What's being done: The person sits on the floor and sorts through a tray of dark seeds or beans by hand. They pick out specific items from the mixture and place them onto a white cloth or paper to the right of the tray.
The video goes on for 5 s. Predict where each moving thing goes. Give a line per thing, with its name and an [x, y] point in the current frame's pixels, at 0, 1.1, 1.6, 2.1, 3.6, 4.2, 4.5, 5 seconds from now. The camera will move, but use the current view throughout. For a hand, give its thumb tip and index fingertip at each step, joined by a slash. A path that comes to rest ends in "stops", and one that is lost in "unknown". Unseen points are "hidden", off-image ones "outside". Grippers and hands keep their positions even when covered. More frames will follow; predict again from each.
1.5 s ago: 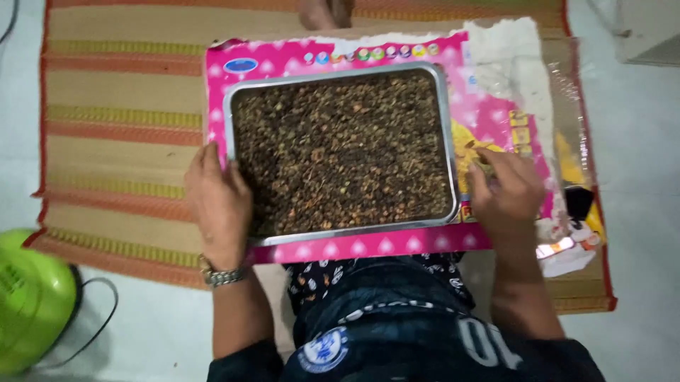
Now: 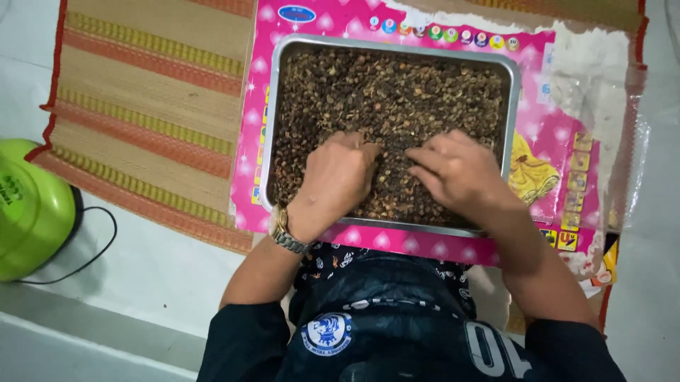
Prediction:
left hand: [366, 160]/[365, 163] [382, 168]/[384, 161] [386, 169]/[386, 154] [399, 177]/[404, 163] [390, 158]/[400, 155] [399, 138]/[406, 140] [417, 137]/[423, 140] [421, 137]/[422, 137]
right hand: [410, 168]/[409, 156] [454, 136]/[458, 127] [574, 154]/[575, 134] [483, 141]/[481, 134] [442, 161]/[441, 162] [445, 153]/[448, 148] [460, 138]/[454, 132] [542, 142]/[553, 109]

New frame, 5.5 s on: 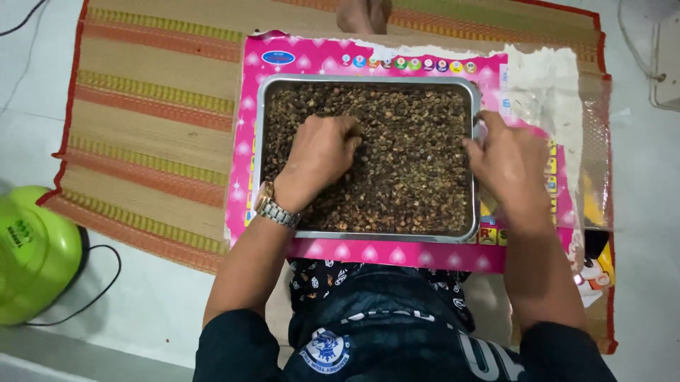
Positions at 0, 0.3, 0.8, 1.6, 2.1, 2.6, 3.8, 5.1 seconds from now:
left hand: [347, 139]/[353, 138] [281, 120]/[280, 114] [291, 156]/[292, 149] [447, 139]/[442, 141] [436, 118]/[439, 115] [385, 147]/[385, 138] [396, 128]/[399, 120] [389, 160]/[393, 153]
right hand: [471, 145]/[481, 122] [471, 155]/[482, 137] [479, 160]/[489, 148] [461, 176]/[465, 172] [449, 175]/[451, 169] [427, 171]/[432, 168] [525, 124]/[510, 123] [460, 157]/[466, 159]

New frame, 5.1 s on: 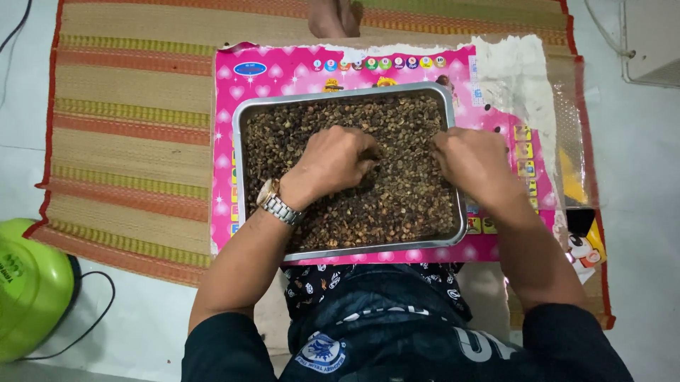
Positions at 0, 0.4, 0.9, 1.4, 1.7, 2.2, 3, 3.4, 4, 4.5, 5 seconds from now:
left hand: [367, 163]/[371, 155] [380, 164]/[384, 160] [365, 151]/[365, 141] [369, 174]/[371, 171] [378, 168]/[376, 167] [380, 152]/[380, 154] [382, 145]/[387, 148] [496, 137]/[505, 123] [365, 160]/[368, 155] [372, 154]/[376, 151] [364, 154]/[366, 152]
right hand: [438, 152]/[445, 154] [474, 139]/[470, 124] [417, 168]/[420, 170] [426, 161]/[425, 160] [424, 161]/[427, 154] [413, 164]/[418, 162] [420, 159]/[414, 153] [422, 179]/[432, 179] [406, 157]/[409, 151] [413, 158]/[411, 150] [409, 165]/[401, 161]

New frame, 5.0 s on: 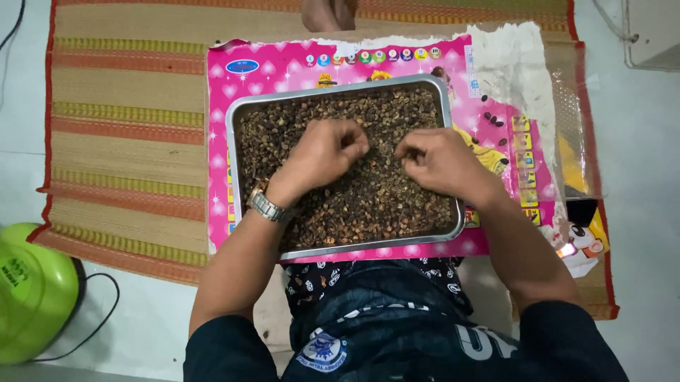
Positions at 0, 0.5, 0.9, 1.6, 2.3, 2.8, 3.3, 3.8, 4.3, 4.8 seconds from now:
left hand: [362, 151]/[364, 150] [357, 142]/[363, 146] [360, 160]/[357, 155] [357, 131]/[362, 134] [357, 141]/[365, 138] [364, 152]/[369, 151] [354, 163]/[354, 166] [354, 148]/[357, 147] [362, 135]/[364, 145] [360, 134]/[362, 131]
right hand: [408, 161]/[400, 158] [407, 153]/[400, 152] [400, 146]/[395, 144] [385, 166]/[382, 163] [430, 120]/[408, 129] [403, 159]/[397, 157] [406, 159]/[408, 158] [396, 166]/[394, 164] [397, 141]/[390, 135] [402, 150]/[400, 146]

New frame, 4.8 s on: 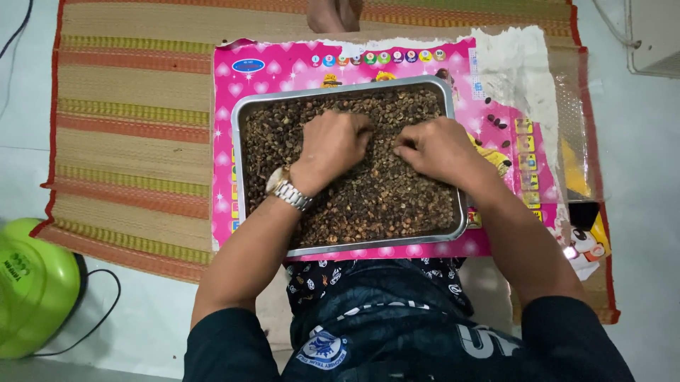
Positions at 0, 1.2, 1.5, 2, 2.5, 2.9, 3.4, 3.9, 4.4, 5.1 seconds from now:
left hand: [362, 135]/[365, 133] [352, 124]/[358, 110] [349, 117]/[355, 108] [362, 123]/[360, 115] [367, 124]/[363, 120] [403, 143]/[405, 134] [361, 98]/[371, 89] [356, 111]/[362, 103] [348, 112]/[352, 102] [376, 131]/[379, 122]
right hand: [404, 151]/[402, 148] [393, 136]/[392, 133] [399, 144]/[400, 142] [434, 102]/[416, 109] [426, 99]/[408, 112] [403, 122]/[387, 133] [495, 90]/[461, 101] [445, 116]/[444, 100] [404, 109]/[402, 105] [418, 115]/[408, 95]

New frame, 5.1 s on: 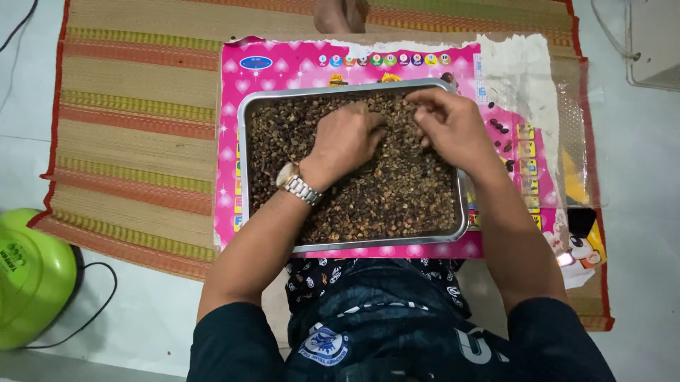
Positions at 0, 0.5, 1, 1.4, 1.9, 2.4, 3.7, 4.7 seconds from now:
left hand: [376, 131]/[380, 123] [364, 142]/[361, 138] [371, 134]/[371, 130] [393, 149]/[390, 143] [372, 136]/[372, 133] [368, 118]/[367, 116] [360, 103]/[362, 100] [393, 146]/[395, 141]
right hand: [419, 117]/[409, 97] [405, 126]/[405, 126] [415, 109]/[417, 116] [430, 100]/[421, 106] [404, 145]/[402, 140] [401, 134]/[397, 131] [439, 121]/[428, 114] [435, 109]/[424, 111]

